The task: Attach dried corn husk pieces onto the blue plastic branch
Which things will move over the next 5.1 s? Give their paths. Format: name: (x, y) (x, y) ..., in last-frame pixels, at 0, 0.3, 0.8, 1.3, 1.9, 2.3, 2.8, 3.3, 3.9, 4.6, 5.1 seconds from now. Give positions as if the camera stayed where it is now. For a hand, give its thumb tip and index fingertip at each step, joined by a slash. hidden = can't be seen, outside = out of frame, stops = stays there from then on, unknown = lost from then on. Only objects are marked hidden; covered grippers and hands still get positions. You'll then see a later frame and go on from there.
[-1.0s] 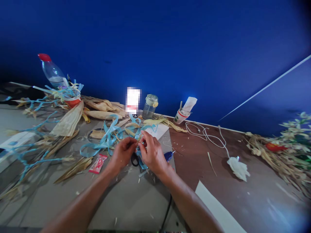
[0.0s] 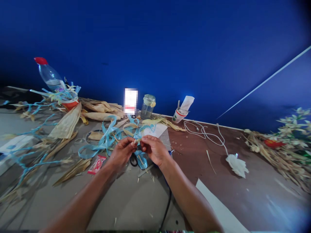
small dried corn husk piece: (137, 141) (136, 142) (132, 142) (130, 142) (126, 141) (126, 140) (126, 139) (126, 138) (128, 138) stops
black-handled scissors: (134, 156) (134, 156) (134, 156) (134, 156) (134, 156) (134, 152) (134, 141) (135, 141) (151, 146) (148, 147) (149, 149)
left hand: (135, 143)/(135, 144) (134, 144)/(133, 144) (132, 144)/(130, 145) (129, 145)/(127, 146) (126, 142)/(124, 145) (125, 142)/(124, 143) (127, 142)/(124, 143) (126, 141)/(124, 141) (128, 140)/(128, 141) stops
right hand: (142, 140)/(143, 141) (141, 141)/(143, 142) (144, 139)/(145, 141) (142, 145)/(141, 147) (142, 150)/(141, 148) (144, 143)/(141, 142) (144, 140)/(140, 139) (138, 147)/(135, 134) (154, 154)/(149, 148) (152, 156)/(147, 150) (152, 156)/(147, 152)

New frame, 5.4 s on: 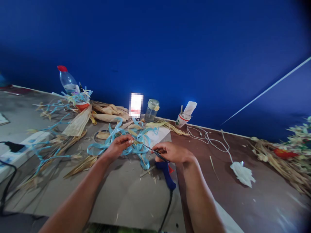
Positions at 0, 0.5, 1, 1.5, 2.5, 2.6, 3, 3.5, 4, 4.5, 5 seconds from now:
small dried corn husk piece: (133, 139) (133, 140) (131, 140) (133, 150) (136, 153) (136, 153) (134, 146) (128, 136) (127, 136) (126, 134) (124, 134)
black-handled scissors: (151, 150) (152, 150) (159, 151) (159, 157) (157, 160) (157, 160) (157, 160) (147, 140) (145, 145) (147, 145) (148, 143)
left hand: (132, 142)/(132, 143) (133, 142)/(132, 145) (131, 142)/(130, 144) (133, 149)/(133, 153) (136, 151)/(133, 155) (136, 152)/(133, 156) (134, 145)/(133, 148) (129, 137)/(128, 137) (128, 136)/(126, 138) (128, 135)/(126, 134) (126, 134)/(124, 133)
right hand: (155, 159)/(150, 155) (155, 160)/(151, 156) (161, 160)/(156, 155) (166, 167)/(158, 164) (164, 170)/(157, 165) (164, 171)/(157, 166) (163, 170)/(158, 165) (148, 149)/(149, 144) (145, 149)/(146, 146) (151, 148)/(150, 149) (161, 162)/(166, 160)

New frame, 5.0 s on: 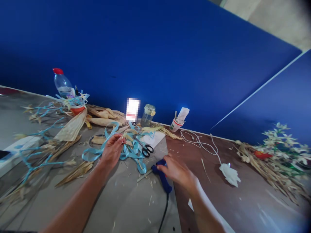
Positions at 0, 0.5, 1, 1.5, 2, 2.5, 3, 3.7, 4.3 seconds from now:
blue hot glue gun: (161, 170) (162, 168) (170, 154) (146, 152) (144, 152) (139, 155) (135, 161) stops
left hand: (125, 138)/(123, 137) (125, 142)/(123, 142) (124, 142)/(122, 143) (124, 141)/(122, 141) (125, 142)/(123, 140) stops
right hand: (158, 165)/(162, 164) (161, 177)/(165, 172) (174, 160)/(161, 157) (151, 162)/(139, 164) (146, 163)/(143, 166) (138, 167)/(138, 160) (136, 173)/(135, 160) stops

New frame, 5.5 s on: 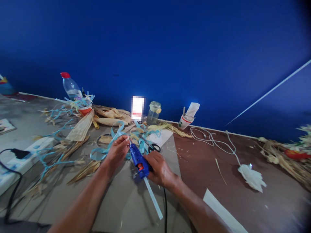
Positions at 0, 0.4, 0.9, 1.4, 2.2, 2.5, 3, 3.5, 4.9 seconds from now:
small dried corn husk piece: (128, 139) (129, 137) (130, 137) (136, 141) (139, 145) (138, 144) (139, 143) (137, 143) (140, 143)
blue hot glue gun: (139, 161) (144, 157) (156, 161) (153, 166) stops
left hand: (131, 140)/(129, 140) (130, 139)/(128, 140) (130, 139)/(129, 139) (134, 142)/(133, 141) (137, 146)/(136, 147) (137, 144)/(135, 143) (138, 145)/(135, 144) (137, 143)/(136, 143) (138, 146)/(136, 146)
right hand: (143, 171)/(140, 161) (147, 165)/(146, 154) (159, 169)/(159, 162) (141, 147)/(143, 145) (137, 146)/(142, 145) (138, 146)/(142, 145) (139, 145)/(140, 144) (139, 146)/(138, 145) (147, 135)/(144, 145)

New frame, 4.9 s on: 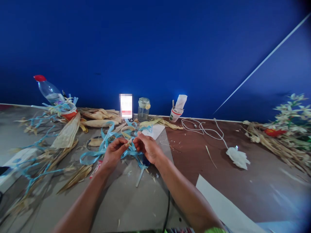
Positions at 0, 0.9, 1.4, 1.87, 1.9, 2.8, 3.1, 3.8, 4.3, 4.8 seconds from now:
right hand: (136, 133)/(134, 142) (131, 140)/(133, 144) (134, 138)/(135, 143) (134, 139)/(134, 142) (134, 139)/(133, 142) (131, 141)/(133, 145) (131, 139)/(132, 145) (129, 142)/(133, 145) (131, 143)/(133, 143) (129, 144)/(132, 144)

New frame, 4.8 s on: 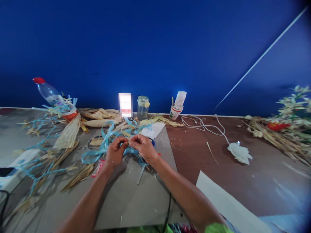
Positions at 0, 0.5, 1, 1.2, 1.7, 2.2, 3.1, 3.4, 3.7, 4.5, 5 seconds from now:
right hand: (128, 142)/(131, 142) (133, 137)/(135, 139) (132, 140)/(130, 142) (134, 139)/(132, 139) (134, 140)/(133, 139) (136, 140)/(135, 137) (132, 142)/(133, 141) (132, 141)/(133, 142) (131, 144)/(132, 142) (130, 142)/(132, 141) (132, 140)/(133, 142)

